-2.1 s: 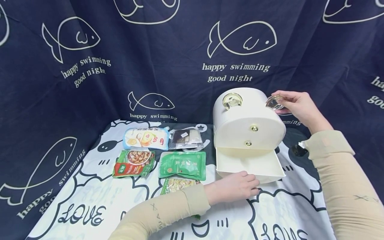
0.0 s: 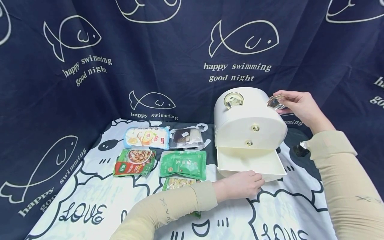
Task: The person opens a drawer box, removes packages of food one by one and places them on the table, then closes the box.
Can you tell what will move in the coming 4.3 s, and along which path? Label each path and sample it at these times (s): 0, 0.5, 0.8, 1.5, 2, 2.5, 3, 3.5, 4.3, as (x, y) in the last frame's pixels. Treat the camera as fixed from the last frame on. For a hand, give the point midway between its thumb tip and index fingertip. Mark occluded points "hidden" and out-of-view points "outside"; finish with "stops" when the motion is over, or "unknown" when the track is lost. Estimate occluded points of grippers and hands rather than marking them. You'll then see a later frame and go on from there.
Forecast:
white box drawer: (251, 166) (251, 166) (251, 166) (249, 161) (248, 159) (247, 156) (247, 154) stops
left hand: (261, 186) (261, 188) (261, 187) (257, 177) (256, 175) (256, 170) (254, 165) (254, 162) (254, 159)

